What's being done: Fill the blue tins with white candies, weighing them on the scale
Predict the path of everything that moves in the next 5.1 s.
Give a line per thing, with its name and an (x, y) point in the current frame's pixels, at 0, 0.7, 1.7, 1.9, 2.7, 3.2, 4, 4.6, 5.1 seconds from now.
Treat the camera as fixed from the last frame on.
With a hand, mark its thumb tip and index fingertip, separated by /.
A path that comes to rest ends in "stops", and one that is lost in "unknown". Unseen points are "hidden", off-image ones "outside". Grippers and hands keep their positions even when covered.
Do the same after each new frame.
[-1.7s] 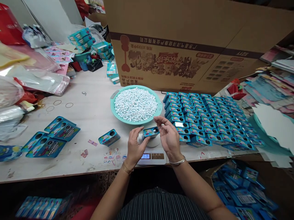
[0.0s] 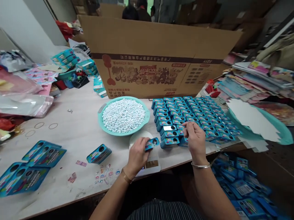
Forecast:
blue candy tin: (152, 144) (168, 150) stops
blue candy tin: (99, 154) (99, 154) (143, 141) (145, 136) (143, 138) (143, 137) (122, 125) (141, 140) (140, 140)
handful of white candies: hidden hidden hidden (139, 108) (153, 113) (163, 125) (166, 130) (169, 134) (171, 131)
left hand: (149, 147)/(152, 139) (150, 152)/(136, 142) (147, 143)/(146, 136) (148, 139)/(144, 127) (121, 155)/(113, 147) (145, 144)/(139, 131) (124, 130)/(120, 122) (142, 143)/(139, 134) (116, 147)/(106, 136)
right hand: (187, 122)/(182, 127) (194, 133)/(188, 137) (132, 104)/(132, 106) (138, 99)/(138, 102) (149, 104)/(151, 106) (159, 114)/(159, 117) (162, 119)/(162, 122) (165, 122)/(166, 125) (166, 121)/(168, 124)

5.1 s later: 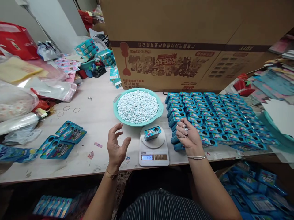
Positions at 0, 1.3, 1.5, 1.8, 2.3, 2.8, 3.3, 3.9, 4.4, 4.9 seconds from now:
blue candy tin: (153, 133) (141, 125) (148, 119) (152, 121) (154, 132) stops
handful of white candies: (186, 128) (186, 129) (189, 129) (197, 131) (193, 132) (189, 133) (184, 134) hidden hidden hidden
left hand: (129, 136)/(120, 124) (143, 125)/(138, 118) (150, 122)/(143, 114) (154, 128)/(148, 119) (154, 136)/(152, 129) (152, 137)/(145, 127) (106, 151)/(103, 149) (119, 149)/(116, 147) stops
right hand: (182, 117)/(183, 121) (182, 117)/(183, 120) (185, 118)/(187, 121) (193, 120)/(194, 123) (169, 129)/(164, 125) (171, 130)/(165, 125) (183, 121)/(181, 127) (163, 124)/(163, 129) (156, 126)/(156, 130) (168, 120)/(168, 122)

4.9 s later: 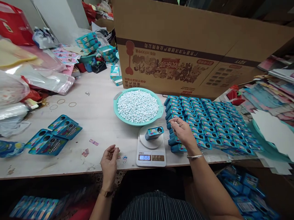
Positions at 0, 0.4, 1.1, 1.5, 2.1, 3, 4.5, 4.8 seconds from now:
blue candy tin: (154, 133) (154, 133) (154, 133) (154, 133) (150, 134) (171, 87) (163, 99) (163, 99)
blue candy tin: (58, 122) (58, 122) (58, 122) (58, 122) (58, 122) hidden (126, 129) (157, 130)
blue candy tin: (68, 129) (68, 129) (68, 129) (68, 129) (68, 129) hidden (124, 138) (156, 137)
handful of white candies: hidden hidden hidden hidden hidden hidden (198, 144) (206, 150)
left hand: (118, 148)/(115, 145) (121, 148)/(117, 145) (137, 142)/(135, 135) (140, 140)/(138, 133) (150, 136)/(150, 127) (167, 91)/(167, 85) (124, 141)/(126, 121) (151, 140)/(162, 124)
right hand: (170, 121)/(169, 123) (162, 127)/(157, 125) (190, 120)/(186, 124) (174, 127)/(171, 128) (154, 132)/(150, 129) (213, 129)/(205, 133) (194, 131)/(196, 137) (203, 137)/(203, 140)

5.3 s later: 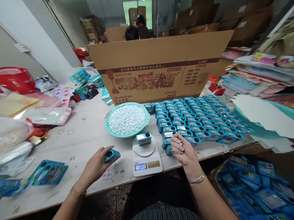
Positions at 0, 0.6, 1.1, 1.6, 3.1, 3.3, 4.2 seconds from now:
blue candy tin: (144, 138) (144, 138) (147, 135) (147, 134) (143, 139) (144, 139) (149, 113)
blue candy tin: (112, 156) (103, 157) stops
teal basket of white candies: (127, 120) (127, 120) (127, 120) (127, 120) (126, 119) (126, 119) (115, 123)
handful of white candies: (181, 144) (169, 131) (152, 124) hidden hidden hidden hidden
left hand: (113, 157)/(114, 146) (133, 146)/(127, 134) (149, 136)/(147, 128) (149, 136)/(147, 128) (127, 137)/(124, 138) (126, 136)/(124, 137) (101, 141)/(101, 141)
right hand: (174, 133)/(177, 136) (165, 122)/(166, 124) (152, 112)/(151, 118) (152, 112)/(151, 118) (146, 137)/(142, 134) (149, 134)/(146, 133) (151, 112)/(150, 110)

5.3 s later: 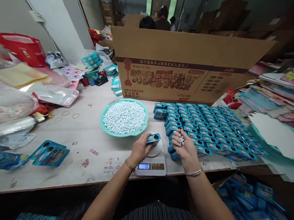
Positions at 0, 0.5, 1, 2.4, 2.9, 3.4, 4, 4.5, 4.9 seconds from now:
handful of white candies: (182, 141) (179, 138) (176, 133) (168, 129) (190, 138) hidden hidden hidden hidden
left hand: (152, 144)/(152, 134) (121, 148)/(116, 141) (151, 142)/(148, 130) (158, 141)/(154, 131) (123, 152)/(120, 147) (135, 151)/(133, 145) (149, 143)/(148, 136) (154, 141)/(156, 137) (152, 142)/(154, 139)
right hand: (178, 128)/(179, 132) (178, 127)/(180, 131) (175, 121)/(175, 125) (169, 118)/(169, 124) (190, 131)/(190, 132) (184, 130)/(183, 134) (154, 136)/(154, 134) (159, 130)/(157, 131) (155, 132)/(157, 136)

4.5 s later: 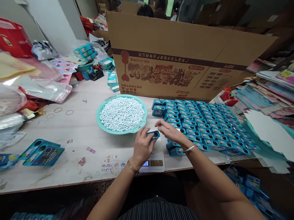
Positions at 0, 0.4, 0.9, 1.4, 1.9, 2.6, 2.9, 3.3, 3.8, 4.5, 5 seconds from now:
blue candy tin: (153, 135) (153, 136) (151, 137) (149, 138) (150, 138) (151, 137) (152, 138) (152, 136) (154, 135) (156, 130) (162, 111)
left hand: (153, 139)/(155, 135) (152, 140)/(153, 136) (144, 140)/(143, 135) (118, 157)/(116, 152) (129, 152)/(127, 146) (137, 147)/(134, 138) (149, 142)/(145, 129) (149, 136)/(147, 122) (151, 139)/(157, 128) (154, 131)/(157, 127) (161, 115)/(164, 106)
right hand: (158, 127)/(156, 128) (154, 130)/(156, 134) (157, 127)/(157, 131) (156, 135)/(156, 133) (157, 132)/(158, 133) (161, 127)/(160, 130) (157, 129)/(159, 126) (212, 128)/(216, 131) (212, 137)/(216, 136) (194, 128)/(191, 128) (200, 128)/(201, 128)

